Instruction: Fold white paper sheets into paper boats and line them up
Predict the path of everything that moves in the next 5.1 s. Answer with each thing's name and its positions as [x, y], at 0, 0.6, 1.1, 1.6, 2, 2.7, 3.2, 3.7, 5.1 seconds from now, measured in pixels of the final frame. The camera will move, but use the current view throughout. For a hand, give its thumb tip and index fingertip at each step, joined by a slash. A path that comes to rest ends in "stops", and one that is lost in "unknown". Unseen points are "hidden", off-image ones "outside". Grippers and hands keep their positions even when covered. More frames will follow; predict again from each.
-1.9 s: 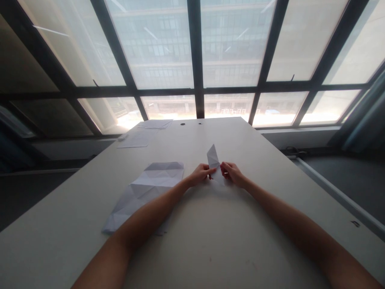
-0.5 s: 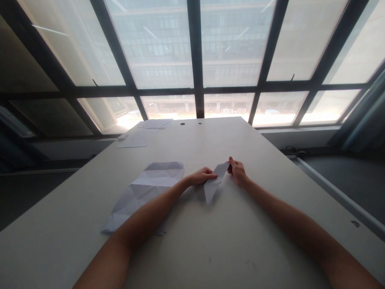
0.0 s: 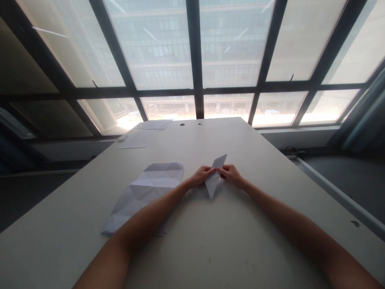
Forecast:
white paper boat: [215, 176] [219, 173] [219, 174] [218, 174] [216, 170] [216, 169] [215, 171] [215, 172] [215, 168]
left hand: [218, 169]/[215, 176] [220, 170]/[219, 172] [220, 173]/[218, 173] [218, 172]/[219, 171] [214, 172]/[220, 169] [214, 169]/[215, 168] [215, 174]/[216, 171] [213, 174]/[217, 172] [214, 169]/[214, 168]
right hand: [217, 169]/[221, 176] [217, 166]/[221, 174] [217, 167]/[220, 174] [219, 168]/[220, 174] [224, 168]/[223, 172] [221, 170]/[223, 171] [219, 170]/[223, 172] [220, 171]/[220, 169] [222, 168]/[225, 167]

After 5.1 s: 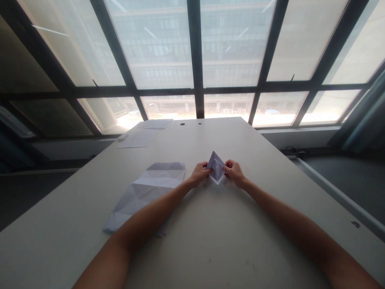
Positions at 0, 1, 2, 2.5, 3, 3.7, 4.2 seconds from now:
white paper boat: [216, 168] [216, 167] [240, 148] [245, 147] stops
creased white paper sheet: [150, 190] [150, 190] [150, 190] [150, 190] [150, 190] [150, 190] [144, 197]
left hand: [214, 169]/[214, 168] [204, 162]/[206, 160] [203, 164]/[204, 159] [203, 164]/[204, 159] [203, 164]/[204, 159] [186, 148]/[190, 147] [173, 151]/[175, 152]
right hand: [223, 168]/[225, 167] [225, 163]/[224, 167] [244, 148]/[244, 147] [248, 145]/[251, 146] [258, 140]/[254, 138] [197, 167]/[196, 165] [179, 169]/[178, 168]

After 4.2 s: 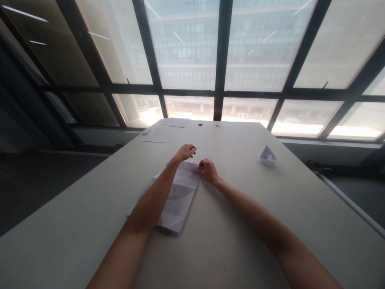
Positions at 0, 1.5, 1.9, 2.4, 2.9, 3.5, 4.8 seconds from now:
creased white paper sheet: [173, 191] [241, 189] [240, 189] [242, 196] stops
left hand: [195, 150]/[196, 151] [221, 161]/[223, 161] [211, 158]/[215, 157] [231, 179]/[231, 168] [227, 175]/[233, 168] [232, 180]/[234, 169] [230, 178]/[233, 169]
right hand: [199, 168]/[198, 168] [246, 163]/[245, 163] [246, 163]/[245, 163] [240, 168]/[239, 160] [230, 175]/[229, 166] stops

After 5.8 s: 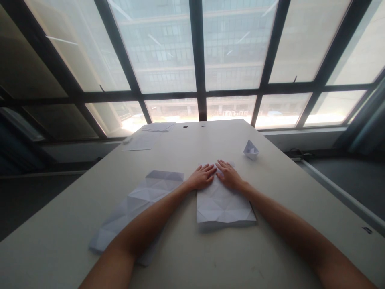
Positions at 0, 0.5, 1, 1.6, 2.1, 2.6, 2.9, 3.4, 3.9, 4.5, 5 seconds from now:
creased white paper sheet: [223, 194] [223, 195] [222, 194] [222, 194] [222, 193] [218, 185] [220, 183] stops
left hand: [214, 177]/[217, 169] [213, 177]/[217, 168] [213, 177]/[216, 169] [210, 172]/[205, 164] [218, 181]/[219, 170] [210, 171]/[211, 169] [218, 183]/[221, 171] [216, 179]/[217, 167] stops
right hand: [217, 174]/[215, 164] [215, 175]/[216, 165] [222, 170]/[225, 162] [222, 170]/[225, 162] [223, 170]/[225, 162] [213, 176]/[213, 168] [219, 172]/[219, 165] [215, 174]/[214, 165] [221, 171]/[221, 163] [217, 176]/[217, 166] [216, 176]/[217, 166]

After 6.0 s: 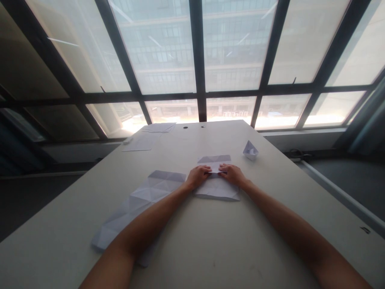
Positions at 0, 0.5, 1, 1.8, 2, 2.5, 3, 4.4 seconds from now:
creased white paper sheet: [216, 178] [215, 173] [214, 168] [217, 168] [217, 170] [219, 173] [216, 176] [216, 178]
left hand: [211, 173]/[214, 171] [207, 164]/[206, 167] [200, 158]/[199, 155] [202, 165]/[203, 158] [204, 170]/[205, 161] [214, 177]/[216, 168] [213, 176]/[215, 170] [214, 177]/[216, 167]
right hand: [220, 173]/[217, 171] [223, 164]/[225, 167] [228, 161]/[228, 162] [232, 161]/[231, 164] [231, 163]/[229, 164] [229, 168]/[227, 159] [215, 177]/[213, 168] [215, 177]/[214, 166]

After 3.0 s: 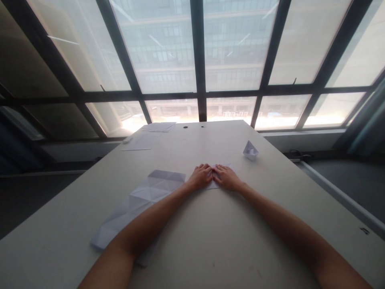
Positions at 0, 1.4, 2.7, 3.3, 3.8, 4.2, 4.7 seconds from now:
right hand: [214, 177]/[213, 168] [215, 177]/[214, 166] [226, 170]/[228, 163] [216, 175]/[216, 167] stops

